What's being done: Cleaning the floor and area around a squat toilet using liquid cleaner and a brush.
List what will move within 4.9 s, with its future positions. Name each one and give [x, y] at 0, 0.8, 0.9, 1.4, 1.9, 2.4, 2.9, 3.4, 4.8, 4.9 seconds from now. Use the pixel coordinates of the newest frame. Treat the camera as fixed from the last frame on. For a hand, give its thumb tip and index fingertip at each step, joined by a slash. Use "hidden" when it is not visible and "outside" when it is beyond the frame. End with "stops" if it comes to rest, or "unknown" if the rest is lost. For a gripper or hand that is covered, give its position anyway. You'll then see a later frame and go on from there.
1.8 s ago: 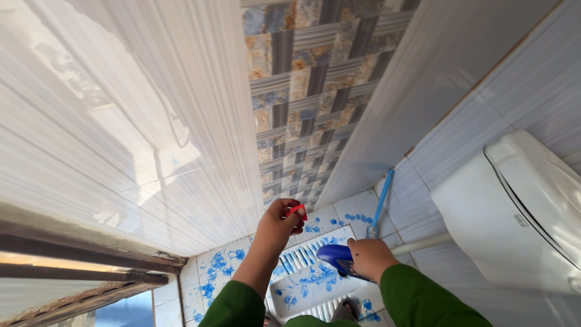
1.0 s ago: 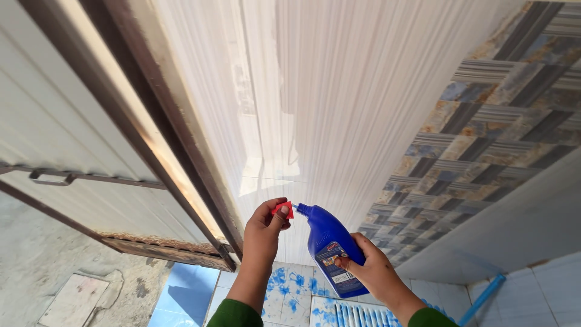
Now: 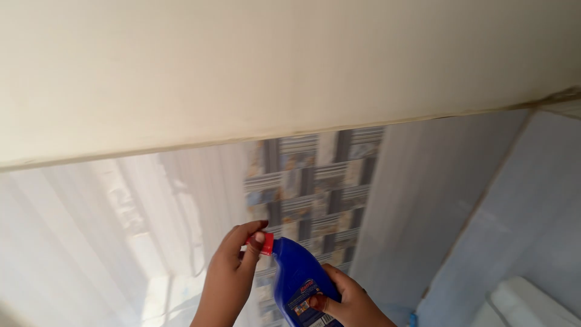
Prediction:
blue toilet cleaner bottle: [304, 285] outside hidden hidden hidden hidden hidden hidden hidden hidden
blue long-handled scrub brush: [413, 321] [413, 321] [413, 321] [413, 321] [413, 321] [413, 321] [413, 321] [413, 321] outside outside
left hand: [264, 228]/[265, 222] outside outside outside [546, 261]/[532, 250] [367, 297]/[362, 289] outside outside outside outside
right hand: [312, 292]/[313, 272] outside unknown

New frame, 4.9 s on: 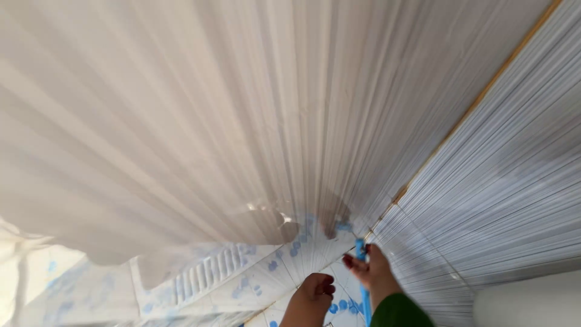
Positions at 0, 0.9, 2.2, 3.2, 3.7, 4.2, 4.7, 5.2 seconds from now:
blue long-handled scrub brush: [365, 291] outside outside outside outside outside outside outside
left hand: [327, 297]/[330, 282] outside outside outside outside outside outside outside
right hand: [366, 245]/[362, 248] outside outside outside outside outside outside outside

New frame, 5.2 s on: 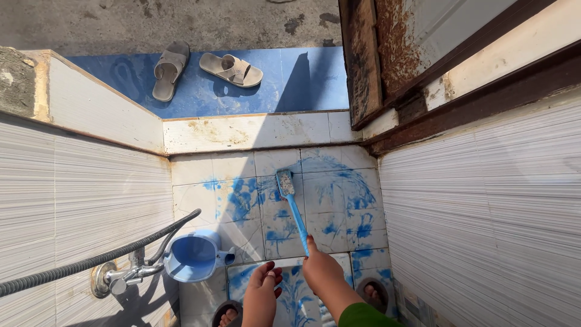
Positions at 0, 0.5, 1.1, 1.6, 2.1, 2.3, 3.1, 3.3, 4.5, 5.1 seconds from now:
blue long-handled scrub brush: [296, 213] [292, 213] [252, 213] [262, 224] [253, 224] [261, 219] [266, 227] [262, 226] [308, 228] [328, 232]
black hand sprayer with hose: hidden outside outside outside outside [37, 261] [154, 238] [159, 242] [246, 226] [296, 249]
left hand: [270, 272]/[272, 264] [103, 316]/[105, 295] outside unknown
right hand: [307, 259]/[313, 235] [295, 230]/[295, 229] [257, 232]/[262, 231] [266, 243]/[270, 242] [260, 243]/[264, 244] [270, 242]/[274, 234] [272, 248]/[279, 234] [269, 248]/[276, 233] [313, 254]/[321, 241] [331, 258]/[339, 245]

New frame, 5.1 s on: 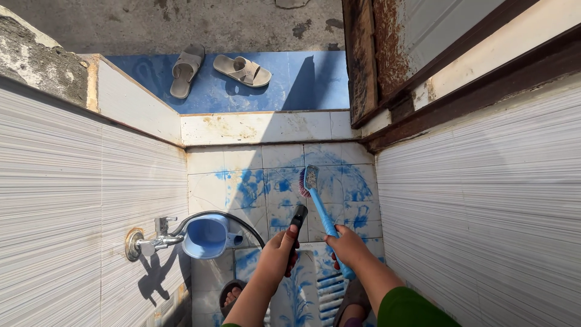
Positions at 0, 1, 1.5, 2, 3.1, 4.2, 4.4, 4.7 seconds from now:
blue long-handled scrub brush: [324, 216] [283, 217] [310, 213] [307, 201] [297, 185] [321, 234] [360, 237] [322, 221]
black hand sprayer with hose: [295, 227] [255, 221] [255, 226] [248, 228] [259, 214] [286, 233] [292, 232] [295, 235]
left hand: [291, 225]/[297, 247] [277, 235]/[264, 233] [262, 236]/[254, 235] [253, 238]/[252, 238] [265, 223]/[267, 230] [292, 242]/[292, 246] [298, 243]/[298, 250] [300, 244]/[301, 251]
right hand: [326, 238]/[333, 228] [307, 259]/[309, 235] [319, 252]/[325, 233] [314, 243]/[322, 225] [307, 223]/[313, 203] [341, 281]/[343, 257] [370, 279]/[378, 261] [337, 263]/[340, 243]

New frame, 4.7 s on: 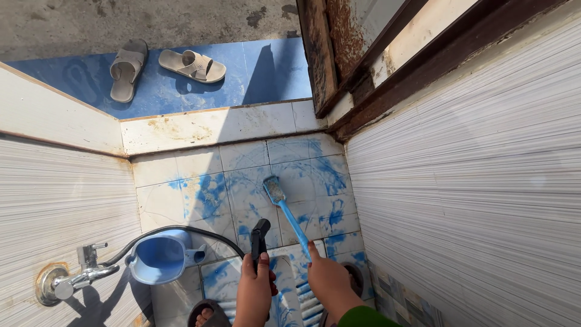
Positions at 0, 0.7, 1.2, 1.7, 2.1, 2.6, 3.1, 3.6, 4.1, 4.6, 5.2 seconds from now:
blue long-handled scrub brush: [291, 219] [312, 246] [300, 238] [301, 240] [320, 240] [311, 243] [307, 232] [320, 228] [307, 271] [330, 288] [325, 271]
black hand sprayer with hose: [259, 241] [257, 244] [257, 254] [263, 252] [260, 253] [264, 252] [265, 251] [266, 248] [267, 257] [270, 285] [280, 282]
left hand: [263, 251]/[267, 257] [263, 256]/[266, 266] [264, 265]/[267, 276] [269, 261]/[271, 268] [267, 265]/[269, 271] [268, 263]/[270, 270] [271, 263]/[272, 271] [270, 260]/[271, 267] [272, 267]/[271, 276] [271, 298]/[267, 306] [284, 298]/[281, 303]
right hand: [311, 264]/[313, 241] [337, 298]/[337, 272] [320, 288]/[323, 262] [320, 293]/[323, 265] [340, 296]/[344, 269] [328, 297]/[327, 269] [323, 286]/[335, 263] [333, 283]/[332, 259] outside/[334, 306] outside/[324, 322] outside/[343, 314]

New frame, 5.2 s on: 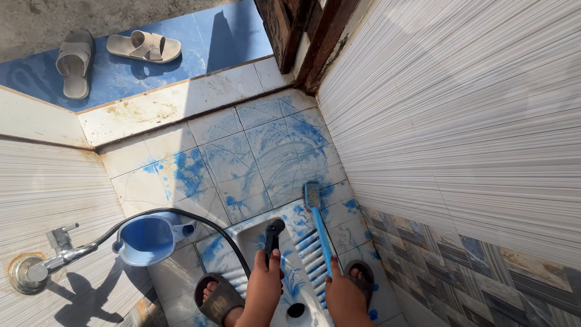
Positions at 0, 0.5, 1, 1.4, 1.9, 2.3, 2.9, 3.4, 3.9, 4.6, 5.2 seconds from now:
blue long-handled scrub brush: [320, 225] [331, 222] [336, 239] [346, 202] [336, 198] [333, 205] [309, 209] [305, 207] [311, 227] [275, 186] [258, 183]
black hand sprayer with hose: [272, 238] [272, 240] [279, 241] [289, 240] [294, 242] [299, 240] [258, 222] [268, 227] [262, 231] [254, 228] [230, 226]
left hand: [278, 252]/[276, 258] [276, 252]/[276, 260] [284, 252]/[281, 259] [292, 252]/[284, 254] [298, 255]/[295, 260] [302, 252]/[299, 258] [262, 240]/[264, 248] [271, 242]/[270, 252] [267, 240]/[266, 247] [254, 244]/[253, 242] [228, 242]/[232, 241]
right hand: [332, 279]/[344, 262] [334, 278]/[339, 254] [358, 296]/[362, 272] [364, 246]/[368, 224] [352, 246]/[356, 222] [352, 260]/[356, 235] [330, 273]/[334, 248] [330, 267]/[332, 241] [338, 280]/[338, 253] [291, 235]/[296, 211] [277, 236]/[281, 213]

